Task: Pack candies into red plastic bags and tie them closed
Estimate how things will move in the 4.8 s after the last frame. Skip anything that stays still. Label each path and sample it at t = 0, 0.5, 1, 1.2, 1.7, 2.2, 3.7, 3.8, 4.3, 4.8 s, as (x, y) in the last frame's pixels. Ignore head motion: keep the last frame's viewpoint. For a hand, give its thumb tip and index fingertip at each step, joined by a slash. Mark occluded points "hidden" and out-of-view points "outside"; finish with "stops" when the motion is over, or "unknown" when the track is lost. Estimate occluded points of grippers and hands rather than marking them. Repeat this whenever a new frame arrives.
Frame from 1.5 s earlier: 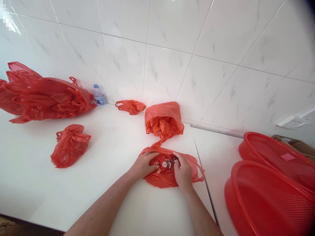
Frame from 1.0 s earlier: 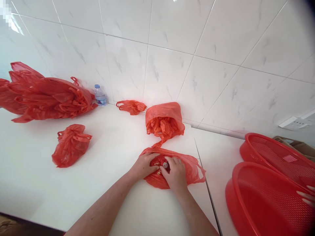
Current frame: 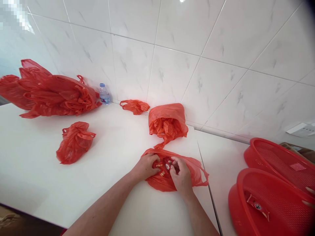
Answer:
bunch of red wrapped candies: (164, 166) (164, 167) (165, 164) (165, 165) (167, 165) (167, 164) (166, 165) (166, 165) (164, 167) (168, 171)
left hand: (158, 169)/(158, 165) (152, 164)/(155, 164) (155, 157)/(155, 158) (157, 158)/(157, 158) (154, 165)/(159, 157) (155, 161)/(160, 160) (155, 158)/(157, 163) (155, 158)/(157, 162) (157, 161)/(160, 159) (160, 180)/(163, 174)
right hand: (173, 166)/(171, 159) (173, 168)/(167, 162) (172, 167)/(169, 158) (174, 165)/(171, 158) (181, 170)/(175, 159) (182, 163)/(177, 158) (177, 164)/(174, 158) (176, 164)/(172, 159) (167, 169)/(163, 164) (170, 168)/(166, 163)

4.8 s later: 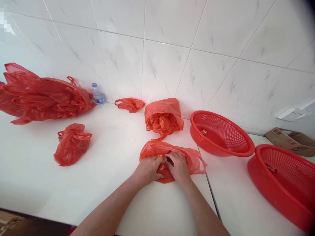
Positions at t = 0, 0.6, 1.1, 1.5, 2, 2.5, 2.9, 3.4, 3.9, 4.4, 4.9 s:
red plastic bag: (168, 160) (168, 160) (168, 161) (168, 161) (167, 164) (170, 162) (172, 161) (170, 172) (170, 163) (167, 159) (164, 167)
bunch of red wrapped candies: (164, 163) (167, 161) (164, 160) (164, 160) (165, 159) (178, 170) (178, 170) (178, 170) hidden hidden hidden
left hand: (159, 173)/(162, 167) (159, 165)/(159, 169) (155, 161)/(156, 163) (155, 160)/(160, 156) (150, 156)/(154, 150) (150, 148)/(152, 146) (150, 130)/(150, 130) (136, 166)/(134, 133) (164, 149)/(163, 148) (154, 141)/(154, 145) (163, 152)/(162, 152)
right hand: (168, 161)/(164, 157) (165, 170)/(162, 164) (167, 166)/(171, 165) (165, 166)/(168, 164) (174, 156)/(174, 157) (198, 170)/(210, 162) (207, 156)/(204, 157) (221, 188)/(221, 164) (186, 149)/(179, 144) (185, 145)/(182, 150) (165, 157)/(161, 150)

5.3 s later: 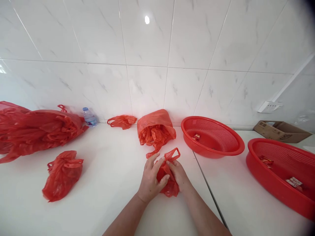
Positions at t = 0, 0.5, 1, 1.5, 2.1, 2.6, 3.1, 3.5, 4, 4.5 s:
red plastic bag: (167, 178) (165, 182) (164, 181) (164, 183) (162, 171) (163, 166) (160, 173) (99, 157) (88, 151) (88, 151)
left hand: (165, 174)/(165, 159) (155, 164)/(157, 163) (155, 162)/(158, 161) (158, 163)/(160, 165) (141, 157)/(142, 157) (149, 162)/(147, 152) (157, 166)/(157, 159) (103, 154)/(86, 156) (154, 163)/(153, 149) (153, 159)/(144, 147)
right hand: (166, 160)/(163, 161) (168, 165)/(165, 171) (165, 172)/(165, 163) (167, 167)/(163, 163) (182, 157)/(184, 153) (180, 157)/(180, 154) (169, 166)/(166, 171) (168, 165)/(165, 165) (155, 161)/(155, 152) (161, 163)/(161, 170)

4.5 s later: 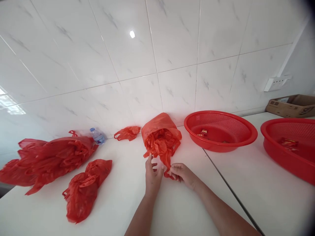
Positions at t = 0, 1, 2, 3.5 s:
red plastic bag: (164, 159) (163, 179) (166, 183) (170, 177)
left hand: (162, 166)/(152, 155) (147, 165)/(144, 162) (156, 167)/(154, 166) (144, 165)/(146, 165)
right hand: (170, 169)/(172, 176) (180, 161)/(177, 155) (178, 162)/(179, 165) (177, 176)/(186, 180)

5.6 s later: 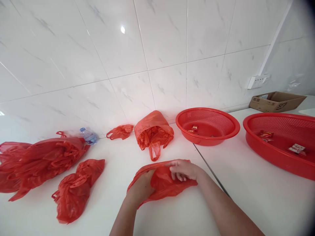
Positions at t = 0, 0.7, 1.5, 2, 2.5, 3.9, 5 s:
red plastic colander basket: (207, 126) (207, 126) (207, 126) (207, 126) (205, 127) (203, 141) (203, 141)
right hand: (171, 169)/(166, 168) (176, 154)/(173, 158) (177, 153)/(172, 152) (190, 138)/(189, 135) (207, 155)/(200, 148) unknown

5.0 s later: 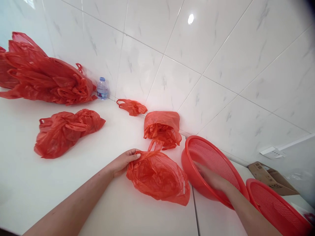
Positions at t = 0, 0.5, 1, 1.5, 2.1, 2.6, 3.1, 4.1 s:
red plastic bag: (158, 176) (159, 176) (158, 178) (156, 178) (158, 182) (157, 180) (159, 179) (155, 185)
handful of red wrapped candies: hidden hidden hidden (170, 174) (152, 170) stops
beige wrapped candy: hidden hidden hidden hidden (158, 194) (157, 193) (161, 189) (155, 182)

